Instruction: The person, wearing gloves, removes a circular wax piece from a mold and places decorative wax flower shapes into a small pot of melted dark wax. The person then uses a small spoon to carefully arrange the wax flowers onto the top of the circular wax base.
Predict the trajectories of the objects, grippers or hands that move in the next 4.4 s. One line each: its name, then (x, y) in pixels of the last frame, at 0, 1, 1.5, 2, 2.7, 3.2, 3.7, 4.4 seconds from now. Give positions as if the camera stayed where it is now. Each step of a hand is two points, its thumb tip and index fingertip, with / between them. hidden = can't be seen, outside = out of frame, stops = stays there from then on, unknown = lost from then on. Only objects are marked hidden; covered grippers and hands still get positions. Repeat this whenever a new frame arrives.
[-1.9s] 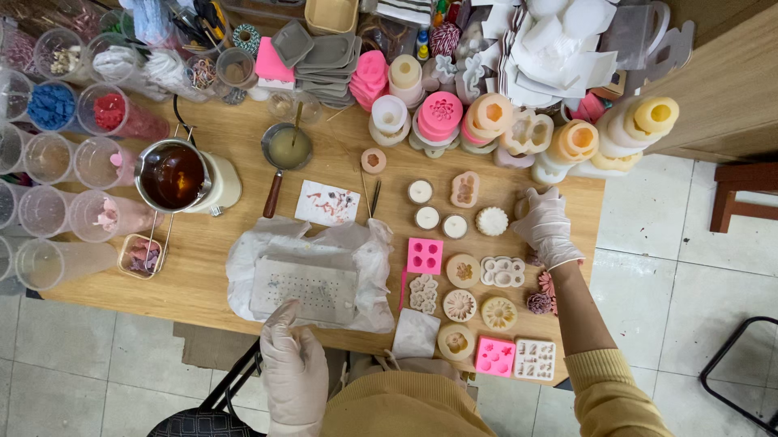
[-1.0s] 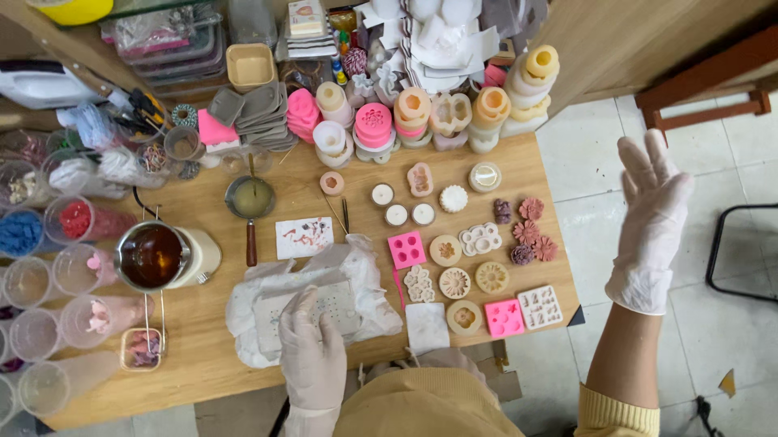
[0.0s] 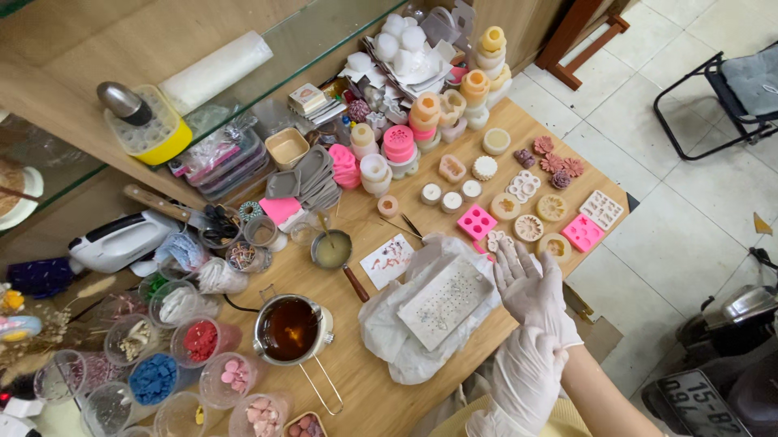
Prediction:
round beige daisy silicone mold: (528, 227) (522, 232) (535, 216) (439, 303) (434, 321) stops
left hand: (566, 356)/(552, 347) (508, 336)/(506, 327) (479, 365)/(474, 352) (442, 397)/(435, 384) (409, 401)/(405, 392) (413, 392)/(405, 381) (409, 393)/(401, 379) (404, 391)/(396, 378)
right hand: (551, 253)/(516, 241) (529, 247)/(532, 217) (530, 228)/(549, 202) (439, 331)/(440, 292) (406, 261)/(402, 254) (386, 273)/(379, 265) (398, 259)/(396, 255) (404, 264)/(404, 256)

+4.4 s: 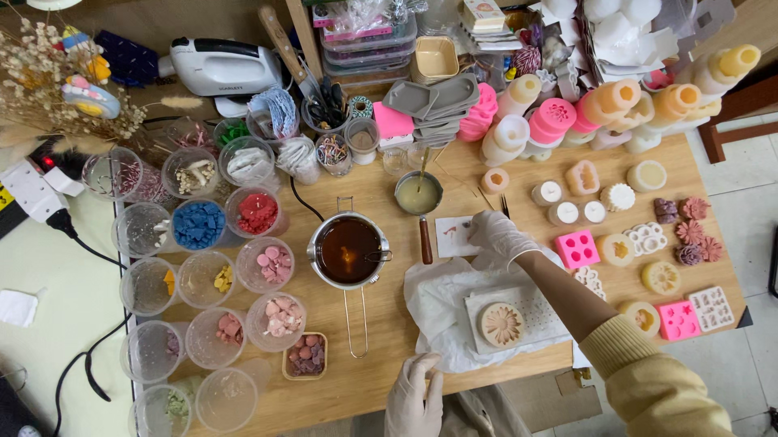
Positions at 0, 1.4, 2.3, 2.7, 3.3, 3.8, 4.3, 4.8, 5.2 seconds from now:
small wooden stick: hidden hidden hidden hidden hidden (503, 236) (536, 325) outside (561, 426)
left hand: (439, 373)/(435, 356) (433, 372)/(428, 353) (492, 275)/(488, 272) (485, 243)/(479, 224) (478, 245)/(479, 230) (511, 243)/(500, 220) (505, 347)/(503, 335) outside outside/(536, 434)
right hand: (473, 243)/(475, 235) (483, 223)/(481, 217) (476, 222)/(488, 217) (479, 227)/(489, 222) (492, 224)/(492, 218) (502, 233)/(502, 232) (519, 386)/(535, 366) outside outside/(574, 432)

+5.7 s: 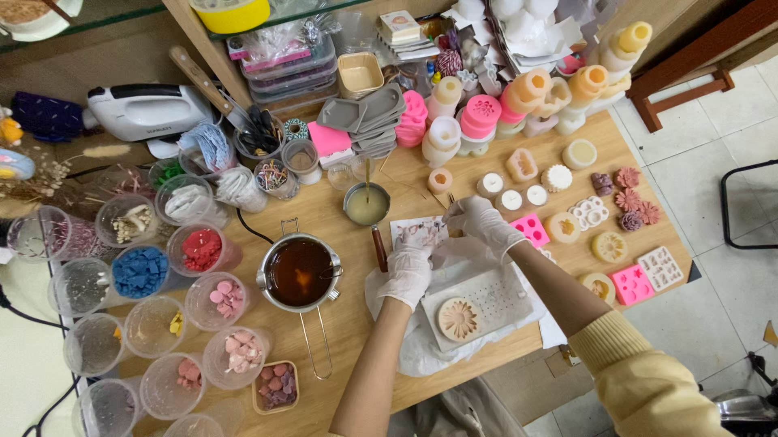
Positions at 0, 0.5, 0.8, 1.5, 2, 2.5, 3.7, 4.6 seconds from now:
left hand: (427, 254)/(434, 239) (432, 266)/(439, 238) (430, 265)/(437, 237) (437, 245)/(421, 225) (438, 243)/(420, 224) (434, 252)/(433, 237) (440, 248)/(430, 230) (438, 244)/(439, 230)
right hand: (450, 224)/(447, 222) (428, 228)/(435, 219) (430, 225)/(437, 219) (436, 211)/(436, 213) (448, 213)/(444, 217) (460, 210)/(459, 221) (442, 242)/(454, 237) (478, 198)/(494, 212)

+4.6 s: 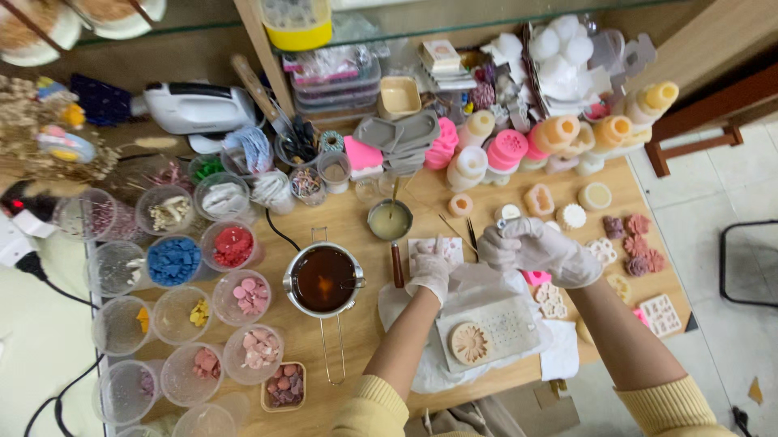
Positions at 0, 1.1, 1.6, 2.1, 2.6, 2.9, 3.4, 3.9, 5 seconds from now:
small clear cup of multicolored wick scraps: (306, 183) (293, 179) (286, 182) (297, 183) (290, 183) (257, 278) (407, 329) (522, 328) outside
left hand: (446, 262)/(448, 247) (333, 387)/(331, 350) (314, 387)/(320, 349) (303, 382)/(308, 345) (272, 358)/(275, 320) (217, 282)/(227, 243) (380, 315)/(373, 278) (494, 319)/(478, 282) outside/(486, 417)
right hand: (506, 232)/(520, 247) (306, 176)/(311, 182) (299, 172)/(299, 174) (312, 191)/(317, 199) (310, 190)/(316, 200) (298, 265)/(317, 266) (428, 325)/(418, 304) (561, 336)/(580, 321) outside

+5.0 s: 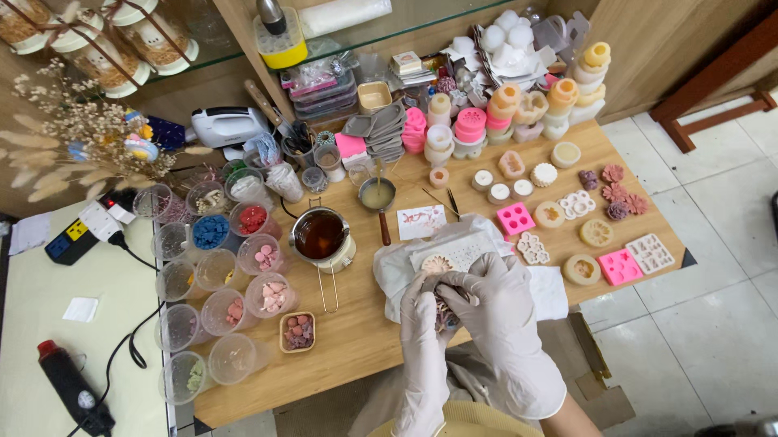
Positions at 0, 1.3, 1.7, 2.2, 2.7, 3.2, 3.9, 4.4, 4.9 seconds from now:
small clear cup of multicolored wick scraps: (446, 311) (419, 320) (419, 322) (411, 326) (405, 328) (385, 332) (362, 312) stops
small wooden stick: hidden hidden (445, 326) (442, 312) (441, 320) (431, 311) (437, 304) (434, 334) hidden
left hand: (423, 298)/(424, 276) (393, 310)/(404, 294) (395, 311)/(406, 298) (381, 315)/(408, 307) (368, 319)/(399, 306) (353, 325)/(378, 314) (356, 313)/(328, 317) (427, 337)/(427, 330) (540, 416)/(539, 405)
right hand: (445, 294)/(448, 274) (416, 317)/(412, 307) (424, 324)/(425, 313) (421, 316)/(432, 310) (415, 320)/(425, 314) (433, 312)/(432, 310) (441, 305)/(440, 304) (433, 330)/(441, 324) (583, 263)/(548, 231)

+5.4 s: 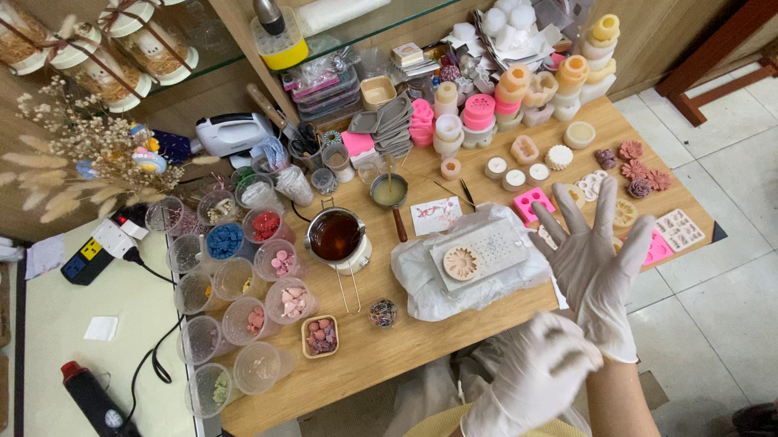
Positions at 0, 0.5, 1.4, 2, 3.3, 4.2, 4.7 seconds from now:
small wooden stick: hidden hidden (447, 335) hidden hidden (482, 270) (481, 280)
left hand: (588, 367)/(584, 367) (395, 236)/(403, 216) (455, 319)/(452, 309) (399, 329)/(388, 327) (387, 176)/(383, 178) (487, 284)/(486, 261) (474, 281)/(475, 279)
right hand: (645, 221)/(592, 177) (433, 356)/(428, 328) (476, 314)/(469, 311) (499, 307)/(495, 302) (536, 288)/(528, 286) (499, 276)/(497, 265) (488, 289)/(485, 277)

